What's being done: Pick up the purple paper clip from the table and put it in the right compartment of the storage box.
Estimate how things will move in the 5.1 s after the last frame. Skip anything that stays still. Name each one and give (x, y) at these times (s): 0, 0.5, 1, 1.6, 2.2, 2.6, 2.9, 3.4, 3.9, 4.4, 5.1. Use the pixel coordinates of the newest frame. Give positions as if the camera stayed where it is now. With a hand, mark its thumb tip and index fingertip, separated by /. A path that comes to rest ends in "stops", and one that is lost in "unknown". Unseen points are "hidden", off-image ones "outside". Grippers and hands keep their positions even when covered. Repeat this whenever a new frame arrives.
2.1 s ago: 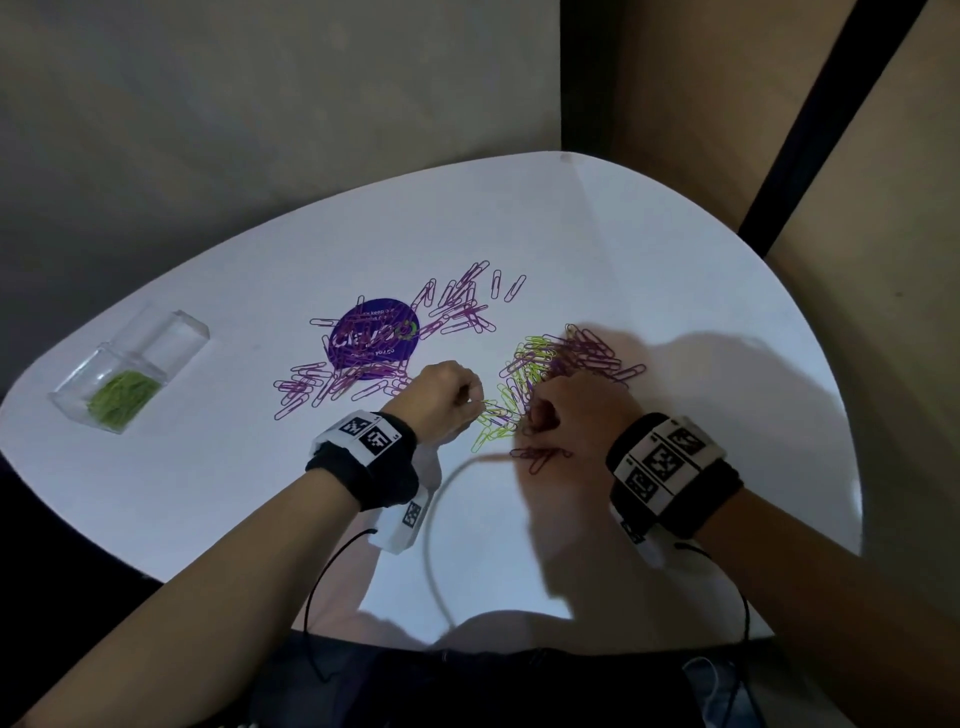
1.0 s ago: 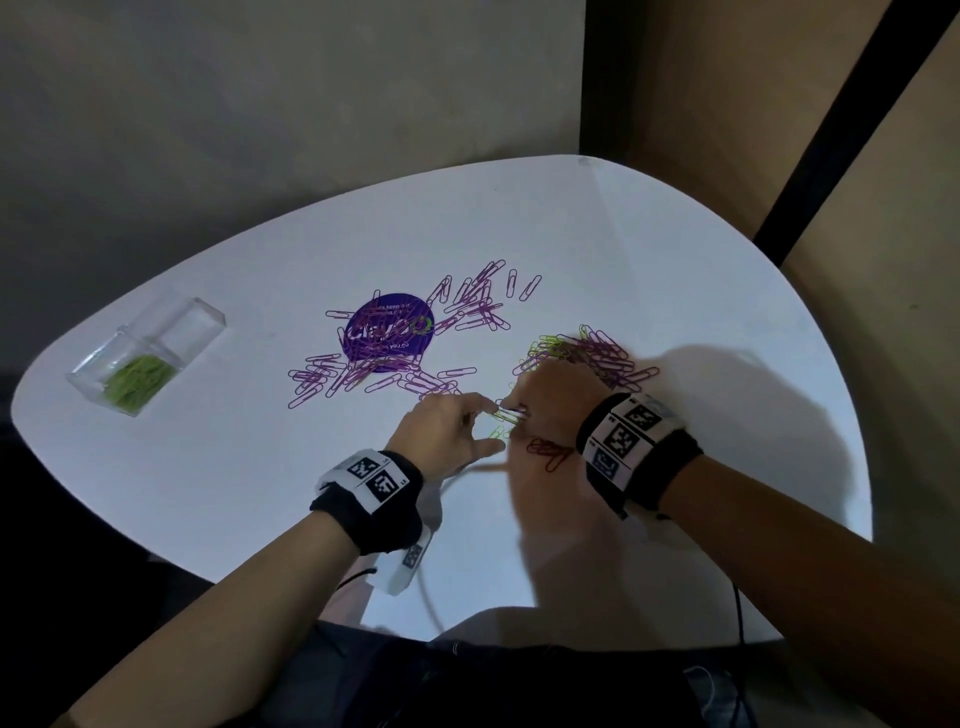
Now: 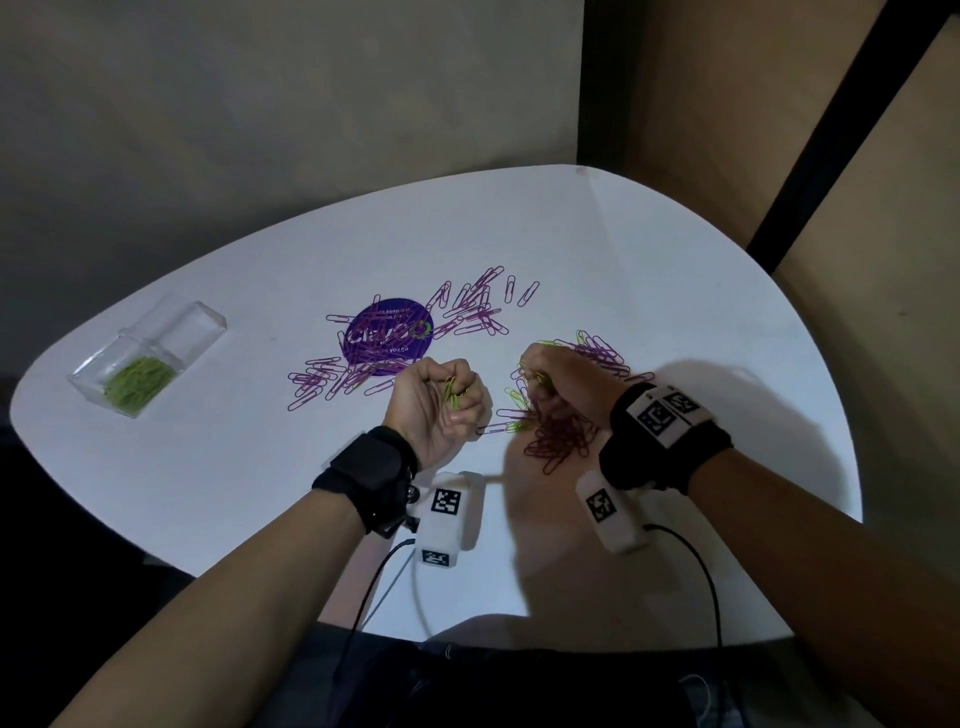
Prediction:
bunch of green paper clips: (450, 393) hidden hidden (472, 366) (490, 352) (488, 345) (488, 340) (486, 332) (508, 354) (498, 342) (483, 323)
left hand: (454, 382)/(455, 394) (514, 410)/(501, 415) (511, 395)/(515, 391) (469, 377)/(470, 367) (504, 318)/(504, 340) (516, 330)/(524, 329) (541, 326)/(537, 333) (495, 311)/(492, 325) (534, 374)/(527, 366) (511, 344)/(507, 338) (521, 332)/(517, 340)
right hand: (524, 371)/(526, 379) (521, 389)/(542, 405) (525, 421)/(522, 420) (572, 367)/(559, 362) (564, 322)/(574, 360) (556, 346)/(559, 346) (560, 337)/(562, 333) (558, 358)/(556, 348) (562, 349)/(557, 351) (554, 348)/(549, 357) (552, 328)/(551, 339)

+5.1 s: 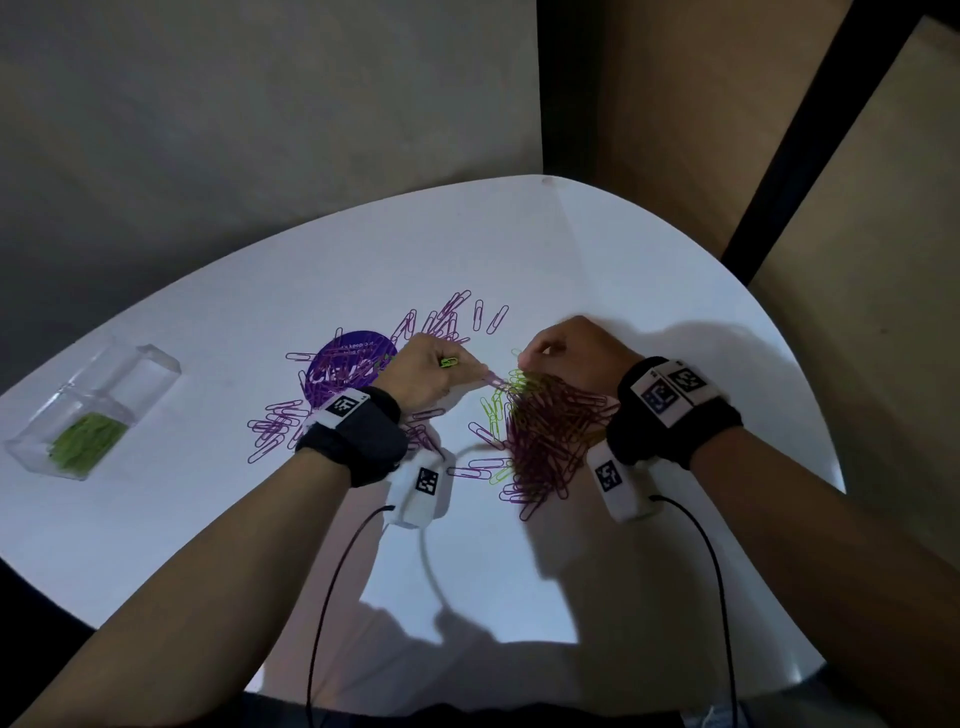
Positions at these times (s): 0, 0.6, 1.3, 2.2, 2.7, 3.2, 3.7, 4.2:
bunch of green paper clips: hidden hidden (549, 380) (541, 359) (536, 346) hidden hidden hidden
left hand: (488, 370)/(485, 377) (489, 400)/(494, 376) (483, 401)/(497, 372) (464, 385)/(460, 400) (468, 357)/(469, 360) (484, 358)/(511, 362) (516, 372)/(522, 363) (508, 377)/(507, 387)
right hand: (521, 363)/(521, 374) (531, 363)/(516, 381) (544, 397)/(549, 392) (500, 406)/(500, 396) (536, 353)/(539, 357) (545, 305)/(562, 330) (554, 331)/(559, 348) (540, 367)/(533, 356)

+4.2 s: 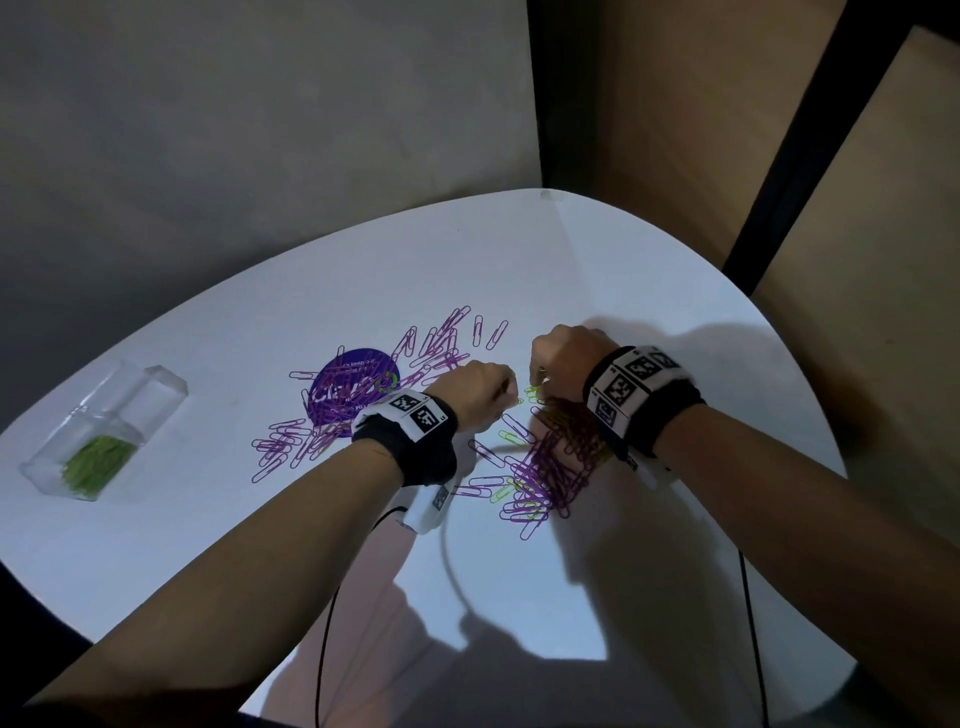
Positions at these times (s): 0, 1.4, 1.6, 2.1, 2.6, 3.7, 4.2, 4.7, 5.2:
bunch of green paper clips: hidden (346, 414) (251, 427) (16, 460) hidden hidden hidden hidden hidden
bunch of green paper clips: hidden hidden hidden (105, 432) (40, 436) hidden hidden hidden hidden
left hand: (507, 394)/(506, 404) (351, 379)/(347, 401) (202, 383)/(192, 420) (35, 400)/(72, 414) outside (427, 427)/(432, 432) (487, 446)/(488, 434) (478, 419)/(495, 422) (485, 387)/(510, 390)
right hand: (539, 384)/(532, 373) (393, 345)/(398, 367) (265, 376)/(279, 392) (64, 408)/(68, 427) outside (491, 386)/(489, 401) (567, 452)/(554, 430) (578, 435)/(569, 413) (552, 430)/(555, 414)

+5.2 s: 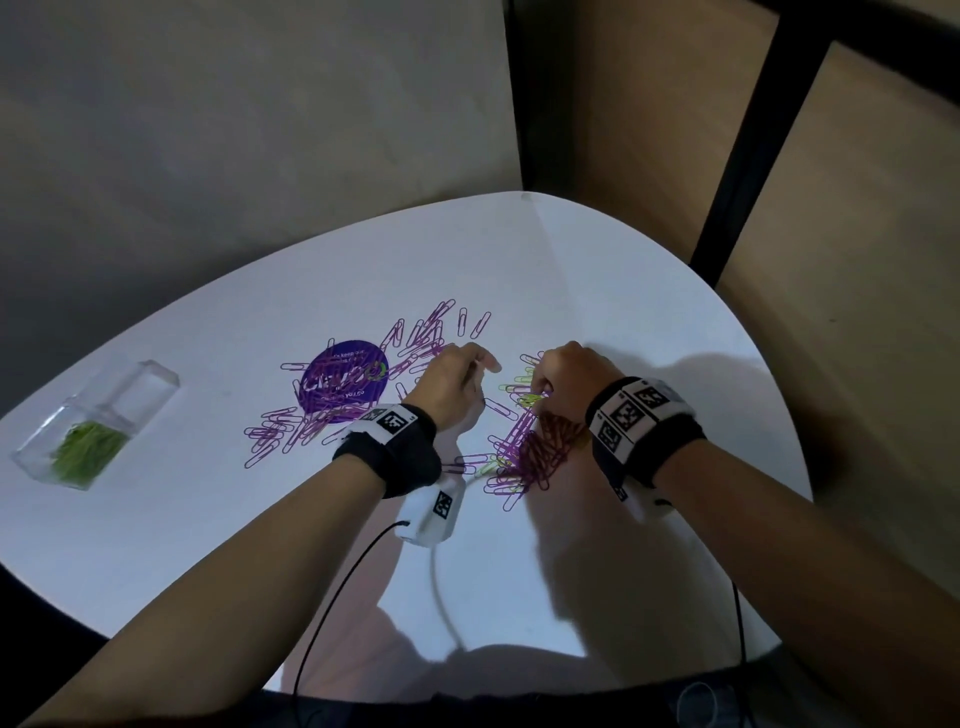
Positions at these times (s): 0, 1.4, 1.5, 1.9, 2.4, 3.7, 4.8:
left hand: (469, 370)/(493, 373) (519, 380)/(527, 370) (511, 379)/(516, 373) (500, 374)/(508, 378) (477, 363)/(495, 366) (473, 442)/(476, 446) (488, 351)/(503, 350)
right hand: (532, 408)/(535, 394) (587, 365)/(570, 365) (584, 359)/(576, 364) (538, 392)/(553, 387) (545, 365)/(528, 377) (502, 466)/(500, 462) (562, 369)/(561, 358)

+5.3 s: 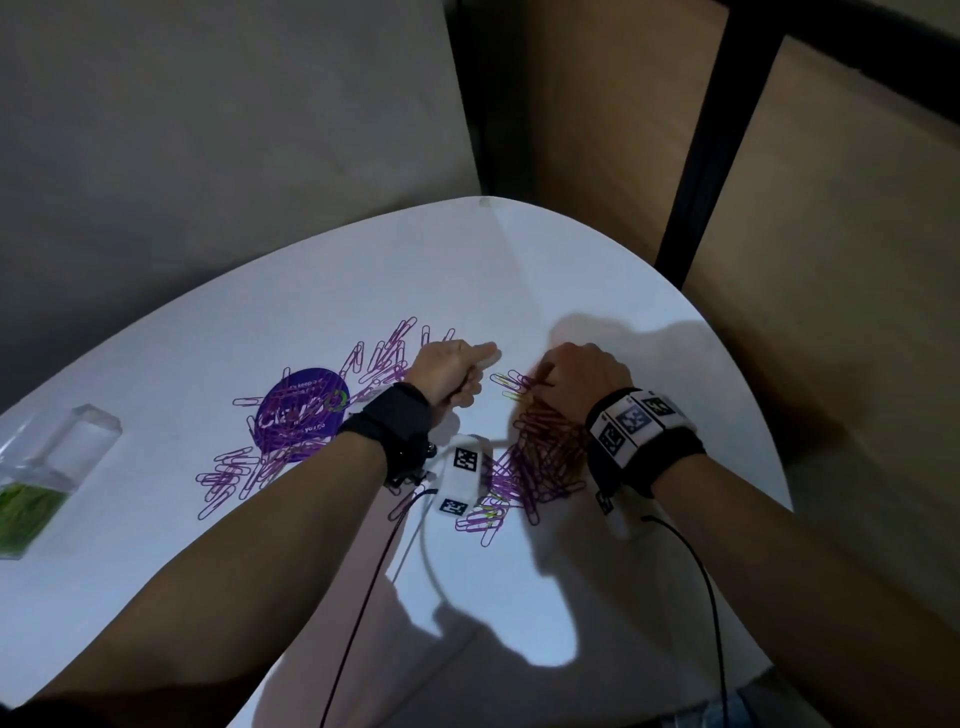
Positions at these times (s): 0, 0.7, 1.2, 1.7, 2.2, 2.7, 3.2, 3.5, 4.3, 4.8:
bunch of green paper clips: hidden hidden hidden hidden (468, 411) (450, 389) (428, 436) hidden hidden hidden
left hand: (497, 348)/(476, 363) (473, 367)/(470, 372) (511, 407)/(511, 385) (493, 403)/(489, 417) (479, 384)/(486, 399) (487, 377)/(480, 395) (442, 421)/(450, 402) (421, 471)/(453, 456) (440, 505)/(438, 513) (493, 519)/(494, 506)
right hand: (530, 388)/(535, 379) (546, 363)/(545, 360) (544, 406)/(538, 406) (542, 409)/(545, 418) (522, 411)/(518, 419) (516, 401)/(529, 412) (513, 405)/(511, 405) (495, 424)/(507, 409) (513, 499)/(513, 480) (515, 507)/(526, 517)

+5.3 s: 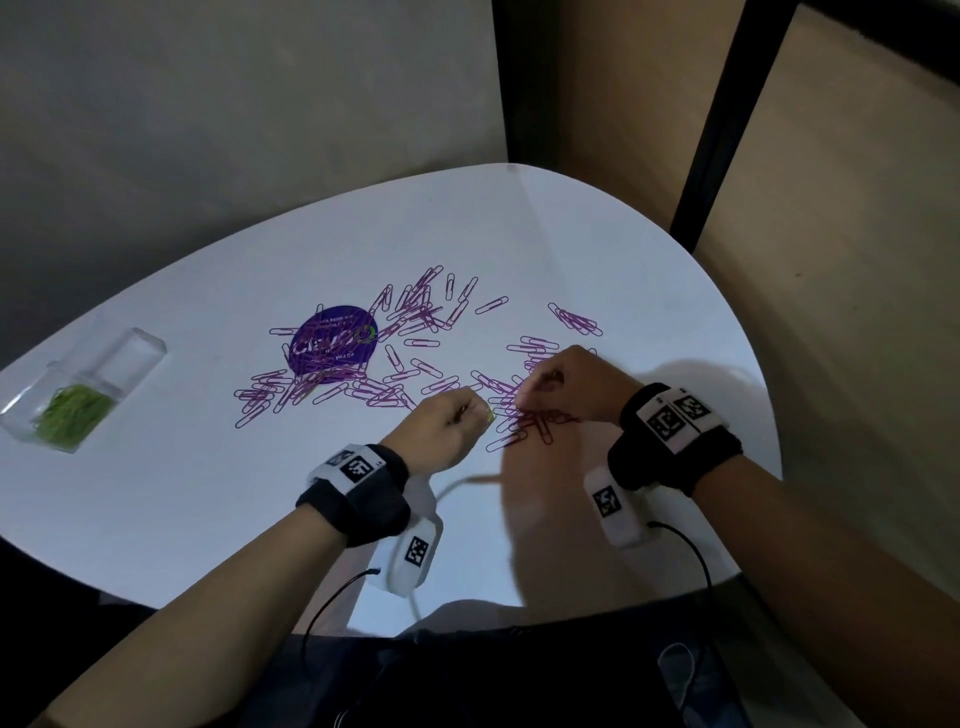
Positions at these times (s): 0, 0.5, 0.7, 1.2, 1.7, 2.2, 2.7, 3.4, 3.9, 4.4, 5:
bunch of green paper clips: hidden (464, 412) (458, 411) hidden hidden hidden hidden (472, 385) (474, 361) (500, 374) hidden
left hand: (487, 408)/(473, 431) (472, 406)/(496, 393) (471, 389)/(480, 395) (467, 384)/(491, 382) (485, 408)/(486, 418) (507, 394)/(517, 407) (525, 418)/(522, 422) (504, 382)/(496, 396) (492, 330)/(478, 355) (522, 348)/(525, 370) (553, 348)/(566, 356)
right hand: (516, 405)/(518, 404) (513, 381)/(525, 401) (505, 380)/(511, 388) (523, 363)/(534, 373) (530, 411)/(530, 410) (548, 420)/(544, 410) (553, 424)/(550, 421) (555, 421)/(544, 418) (554, 371)/(549, 366) (552, 373)/(542, 383) (595, 329)/(606, 336)

